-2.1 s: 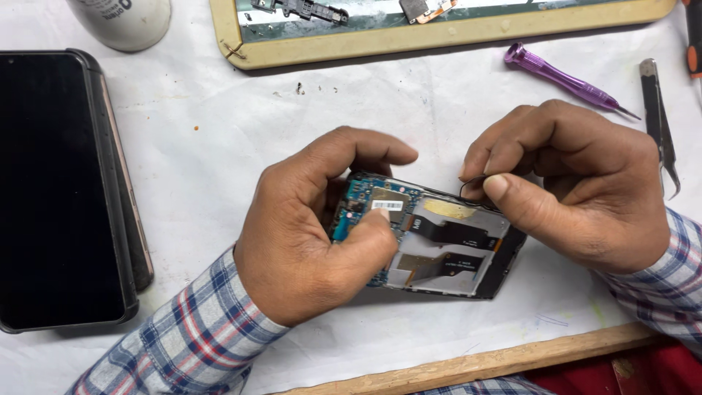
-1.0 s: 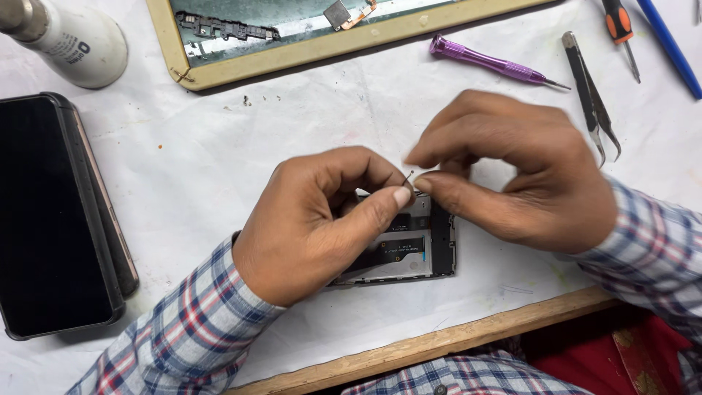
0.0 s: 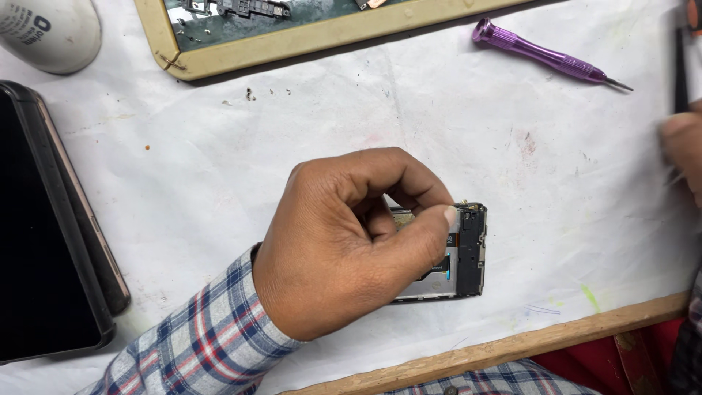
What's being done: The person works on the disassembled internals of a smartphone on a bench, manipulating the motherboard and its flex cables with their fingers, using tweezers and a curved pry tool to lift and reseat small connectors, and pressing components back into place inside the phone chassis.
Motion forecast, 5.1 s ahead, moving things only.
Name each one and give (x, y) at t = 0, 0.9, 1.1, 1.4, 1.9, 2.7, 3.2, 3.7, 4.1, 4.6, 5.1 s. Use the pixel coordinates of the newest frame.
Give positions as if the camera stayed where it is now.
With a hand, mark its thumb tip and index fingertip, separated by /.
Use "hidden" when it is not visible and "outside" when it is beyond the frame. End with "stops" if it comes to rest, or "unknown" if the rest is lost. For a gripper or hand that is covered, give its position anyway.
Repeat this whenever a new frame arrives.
curved black and silver tweezers: (680, 88) (621, 226) (616, 215) (608, 214) (605, 216) (610, 216) (601, 214) (606, 205) (602, 206) (597, 206) (611, 188)
left hand: (441, 222)/(441, 218) (456, 238)/(454, 231) (455, 237)/(453, 230) (453, 239)/(454, 232) (456, 238)/(457, 231) (456, 240)/(455, 232) (452, 239)/(454, 232) (453, 239)/(454, 232) (453, 238)/(453, 233) (450, 235)/(452, 232) (459, 235)/(459, 231)
right hand: (655, 130)/(671, 111) (620, 234)/(589, 195) (619, 225)/(585, 183) (603, 226)/(574, 185) (597, 227)/(569, 189) (604, 231)/(572, 186) (590, 224)/(566, 192) (610, 214)/(575, 185) (601, 217)/(570, 185) (584, 217)/(563, 186) (622, 192)/(576, 171)

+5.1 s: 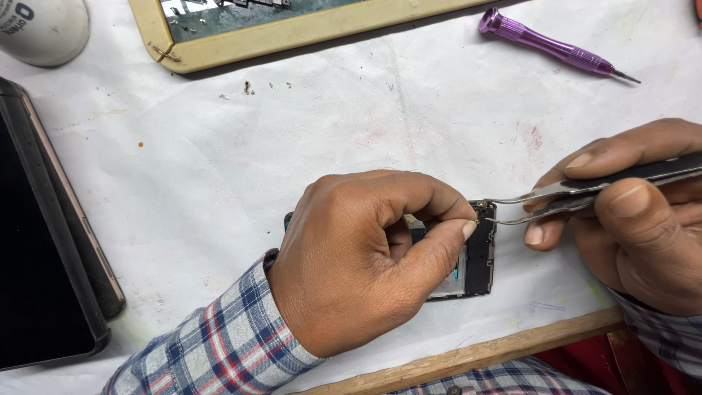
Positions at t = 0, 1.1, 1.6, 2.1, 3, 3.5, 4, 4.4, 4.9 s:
curved black and silver tweezers: (614, 183) (605, 194) (606, 196) (616, 203) (606, 207) (611, 202) (607, 205) (608, 207) (604, 214)
right hand: (624, 187)/(578, 166) (601, 203)/(568, 178) (605, 204)/(568, 182) (614, 208)/(580, 189) (593, 213)/(567, 188) (607, 206)/(576, 188) (603, 211)/(573, 189) (604, 212)/(574, 190) (584, 220)/(570, 192)

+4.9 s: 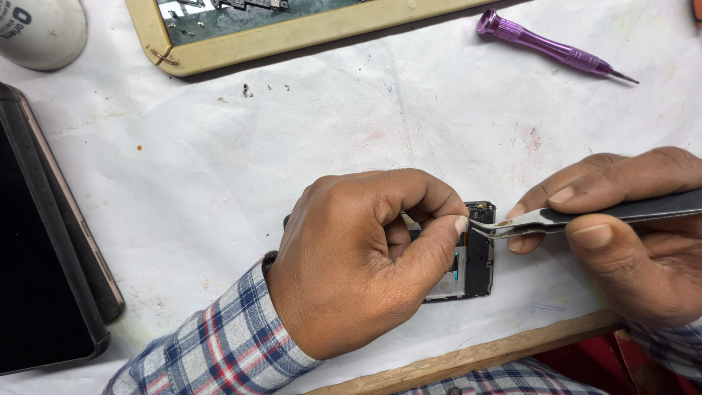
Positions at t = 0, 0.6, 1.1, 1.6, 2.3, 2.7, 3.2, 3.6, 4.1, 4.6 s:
curved black and silver tweezers: (603, 214) (603, 213) (601, 217) (615, 218) (608, 217) (614, 217) (611, 220) (612, 222) (676, 105) (640, 24)
left hand: (452, 227)/(455, 225) (451, 227)/(452, 228) (453, 231)/(455, 236) (453, 233)/(458, 234) (453, 231)/(455, 236) (454, 233)/(456, 234) (454, 233)/(455, 234) (450, 232)/(452, 233) (446, 218)/(455, 190) (405, 243)/(391, 144)
right hand: (584, 220)/(569, 192) (576, 221)/(565, 191) (566, 230)/(553, 204) (599, 228)/(575, 194) (586, 225)/(569, 194) (596, 227)/(575, 193) (590, 231)/(571, 197) (597, 233)/(577, 195) (699, 115)/(660, 101) (624, 57)/(646, 30)

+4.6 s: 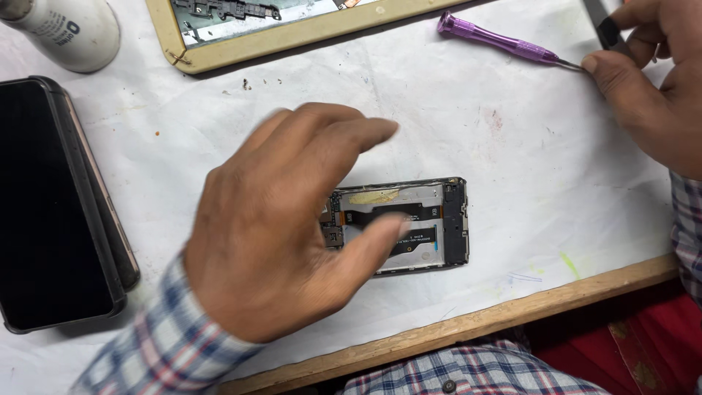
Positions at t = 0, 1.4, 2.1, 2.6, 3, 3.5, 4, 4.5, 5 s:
opened smartphone chassis: (378, 228) (419, 202) (419, 202) (419, 202) (421, 203) (421, 204) (420, 203) (421, 205) (421, 208)
curved black and silver tweezers: (607, 30) (601, 50) stops
left hand: (393, 226)/(375, 134) (372, 246)/(385, 126) (378, 250)/(390, 131) (379, 249)/(390, 132) (382, 251)/(391, 133) (384, 251)/(392, 134) (402, 183)/(386, 156) (401, 161)/(389, 164) (400, 168)/(394, 160)
right hand: (598, 61)/(616, 36) (517, 193)/(493, 163) (495, 201)/(468, 161) (490, 205)/(461, 162) (493, 205)/(449, 164) (501, 205)/(455, 172) (491, 199)/(443, 164) (507, 201)/(466, 164) (504, 215)/(464, 174)

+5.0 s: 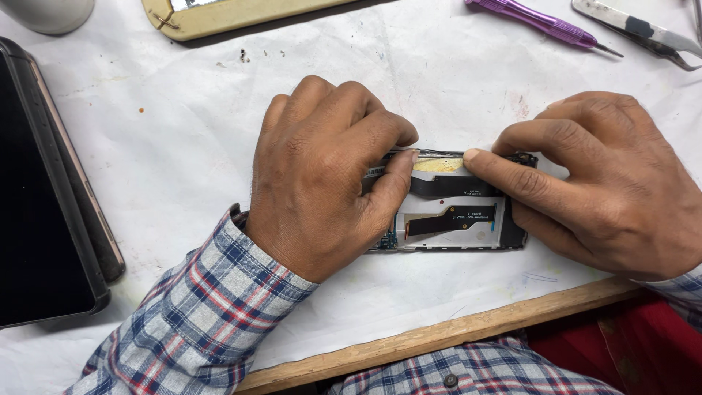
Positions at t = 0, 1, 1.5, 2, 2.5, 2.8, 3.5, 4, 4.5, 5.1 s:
left hand: (408, 155)/(401, 146) (422, 179)/(436, 166) (419, 176)/(432, 156) (415, 168)/(433, 132) (420, 153)/(402, 151) (420, 150)/(404, 151) (401, 170)/(406, 153) (384, 168)/(401, 141) (383, 180)/(396, 165) (385, 176)/(394, 168)
right hand: (511, 207)/(473, 163) (517, 197)/(483, 157) (518, 211)/(469, 170) (503, 213)/(459, 169) (503, 210)/(453, 168) (506, 210)/(450, 166) (510, 211)/(437, 160) (504, 210)/(432, 165) (504, 211)/(430, 165) (508, 214)/(425, 171)

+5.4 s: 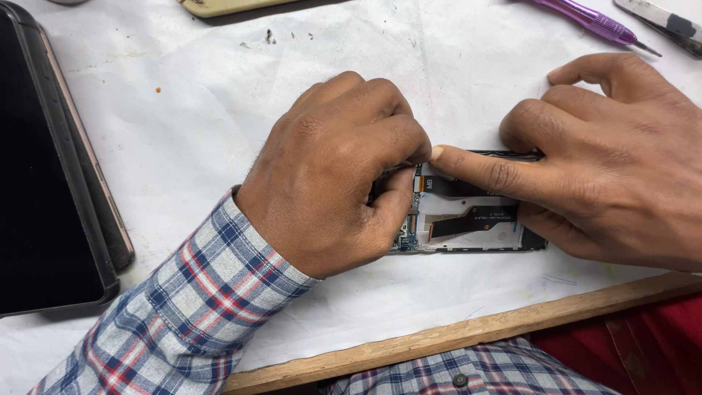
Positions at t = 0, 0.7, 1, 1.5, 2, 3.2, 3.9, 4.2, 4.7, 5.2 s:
opened smartphone chassis: (450, 201) (449, 200) (450, 201) (451, 204) (450, 201) (445, 191) (428, 180) (433, 179) (449, 169) (453, 168)
left hand: (398, 171)/(410, 163) (408, 155)/(409, 133) (411, 155)/(407, 136) (408, 158)/(407, 140) (405, 156)/(405, 138) (378, 106)/(382, 68) outside/(508, 368) outside/(495, 328) (380, 187)/(373, 91) (387, 179)/(380, 107)
right hand: (526, 212)/(438, 165) (505, 208)/(433, 163) (509, 202)/(440, 169) (493, 195)/(438, 167) (479, 152)/(463, 130) (476, 248)/(450, 131) (459, 237)/(438, 114) (448, 242)/(451, 171) (457, 214)/(454, 196) (471, 221)/(455, 195)

